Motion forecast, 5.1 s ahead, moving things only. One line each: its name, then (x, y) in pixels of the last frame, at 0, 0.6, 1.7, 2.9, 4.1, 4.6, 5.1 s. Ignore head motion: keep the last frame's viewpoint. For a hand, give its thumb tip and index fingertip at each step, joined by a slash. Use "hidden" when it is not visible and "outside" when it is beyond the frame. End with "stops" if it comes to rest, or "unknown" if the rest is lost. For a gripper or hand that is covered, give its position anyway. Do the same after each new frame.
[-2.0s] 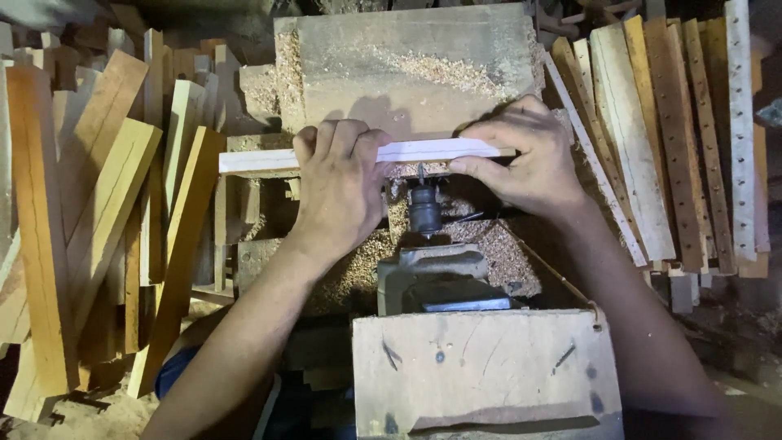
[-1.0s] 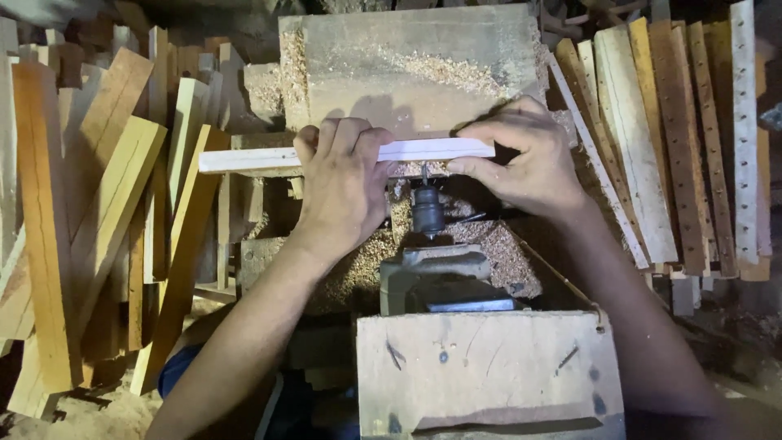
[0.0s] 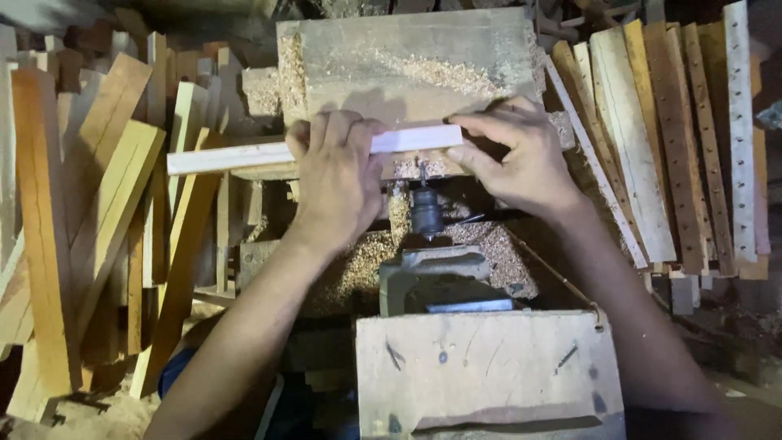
white wooden strip with brown drilled edge: (315, 149) (297, 150) (501, 115) (537, 136) (497, 141) (478, 132) (466, 148)
left hand: (379, 154)/(380, 132) (384, 156)/(382, 134) (378, 144)/(389, 125) (389, 151)/(399, 140) (378, 156)/(376, 145) (363, 146)/(360, 139) (351, 153)/(354, 155)
right hand: (449, 151)/(452, 124) (441, 153)/(440, 130) (474, 134)/(489, 102) (460, 147)/(486, 127) (444, 150)/(468, 137) (460, 148)/(483, 121) (462, 153)/(491, 137)

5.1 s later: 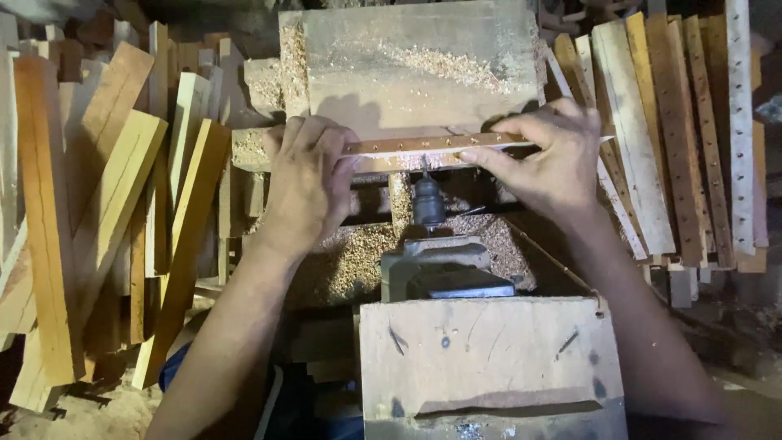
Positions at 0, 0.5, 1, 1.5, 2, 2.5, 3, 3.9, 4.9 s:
white wooden strip with brown drilled edge: (468, 143) (449, 135) (435, 136) (418, 143) (394, 141) (390, 147) (365, 142) (346, 147) (319, 151)
left hand: (354, 147)/(357, 149) (392, 150)/(381, 133) (375, 141)/(371, 132) (361, 155)/(358, 144) (379, 143)/(378, 131) (371, 149)/(374, 137) (381, 146)/(380, 132) (393, 144)/(390, 137) (388, 145)/(386, 133)
right hand: (464, 148)/(492, 132) (445, 145)/(470, 126) (452, 140)/(477, 121) (466, 149)/(487, 133) (446, 148)/(464, 131) (451, 147)/(470, 126) (453, 147)/(466, 133) (451, 150)/(463, 135) (445, 146)/(456, 128)

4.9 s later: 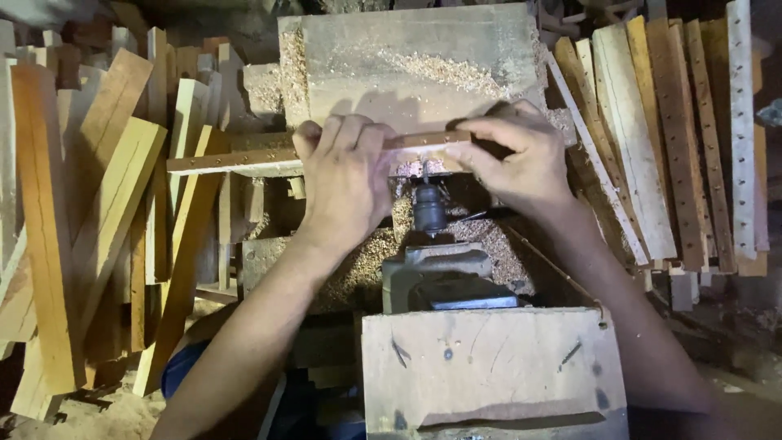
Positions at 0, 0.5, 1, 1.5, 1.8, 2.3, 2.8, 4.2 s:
white wooden strip with brown drilled edge: (319, 154) (296, 153) (298, 152) (373, 84) (678, 91) hidden hidden hidden
yellow-orange wooden strip: (184, 257) (184, 257) (184, 257) (184, 257) (184, 257) (170, 249) (159, 242) (483, 129)
left hand: (388, 148)/(386, 136) (388, 146)/(387, 136) (387, 151)/(389, 141) (425, 111)/(428, 94) (645, 129)/(680, 80) (409, 40)/(445, 2) (134, 302)/(120, 306) (352, 166)/(350, 130)
right hand: (446, 148)/(457, 130) (443, 149)/(447, 133) (445, 151)/(448, 136) (511, 149)/(518, 117) (695, 191)/(686, 177) (659, 173)/(667, 145) (199, 222)/(179, 194) (498, 151)/(498, 114)

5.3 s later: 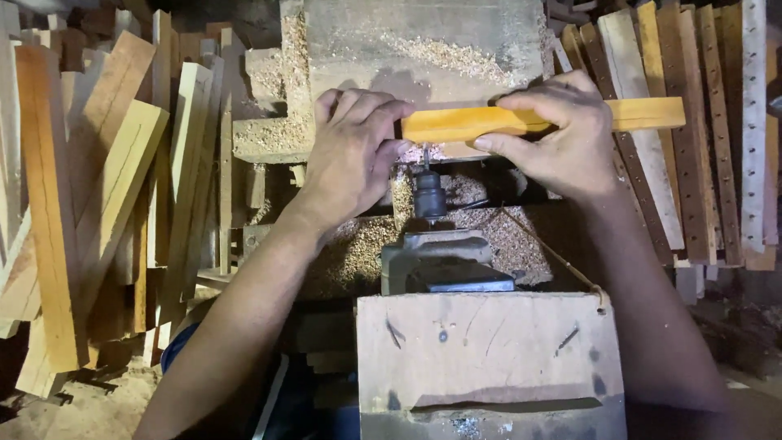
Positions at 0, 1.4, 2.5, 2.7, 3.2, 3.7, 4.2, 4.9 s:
yellow-orange wooden strip: (542, 120) (521, 121) (477, 119) (476, 121) (476, 122) (449, 118) (435, 117) (423, 128)
left hand: (401, 142)/(410, 112) (394, 140)/(391, 107) (401, 139)/(389, 107) (398, 140)/(382, 110) (393, 144)/(382, 114) (377, 140)/(361, 113) (389, 139)/(382, 101) (396, 147)/(376, 116)
right hand: (479, 142)/(498, 102) (459, 143)/(477, 98) (452, 141)/(472, 103) (450, 143)/(471, 104) (453, 145)/(473, 106) (480, 141)/(497, 101) (466, 136)/(483, 100) (453, 150)/(476, 108)

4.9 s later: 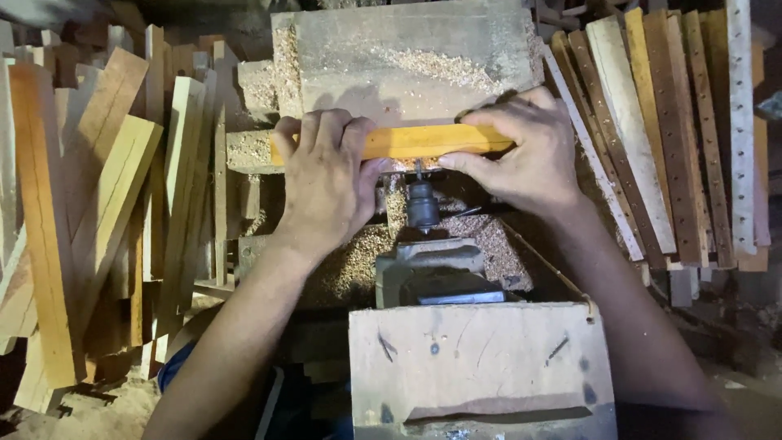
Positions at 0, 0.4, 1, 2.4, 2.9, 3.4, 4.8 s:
yellow-orange wooden strip: (413, 142) (391, 136) (388, 143) (347, 136) (341, 144) (323, 140) (294, 146)
left hand: (387, 159)/(367, 129) (379, 152)/(370, 119) (385, 161)/(368, 127) (390, 153)/(374, 115) (385, 153)/(369, 125) (390, 153)/(375, 114) (383, 158)/(376, 125)
right hand: (443, 162)/(465, 121) (460, 154)/(473, 116) (458, 161)/(472, 123) (448, 150)/(460, 111) (443, 157)/(454, 118) (444, 154)/(452, 113) (432, 153)/(432, 120)

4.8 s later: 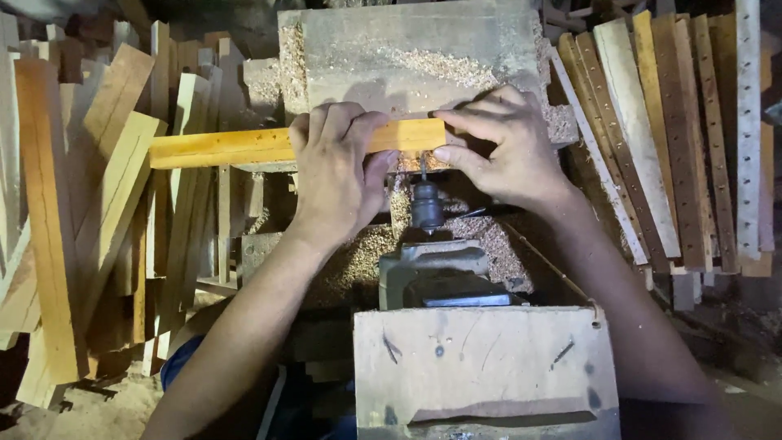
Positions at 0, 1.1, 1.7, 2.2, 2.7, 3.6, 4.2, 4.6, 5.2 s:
yellow-orange wooden strip: (298, 144) (364, 95) (715, 152) (645, 135) stops
pale wooden strip with pencil line: (100, 243) (100, 243) hidden hidden (86, 258) (230, 187) (526, 121) (546, 126) (543, 133)
left hand: (388, 158)/(382, 125) (376, 124)/(399, 82) (650, 147)/(690, 143) (147, 135)/(140, 179) (100, 320)/(28, 324) (156, 278)/(98, 235) (389, 148)/(389, 116) (405, 150)/(412, 120) (403, 158)/(413, 124)
right hand: (438, 154)/(438, 121) (517, 140)/(525, 114) (730, 251)/(715, 246) (541, 183)/(536, 139) (139, 244)/(99, 212) (337, 157)/(299, 114) (519, 154)/(536, 104) (486, 152)/(508, 111) (491, 156)/(511, 115)

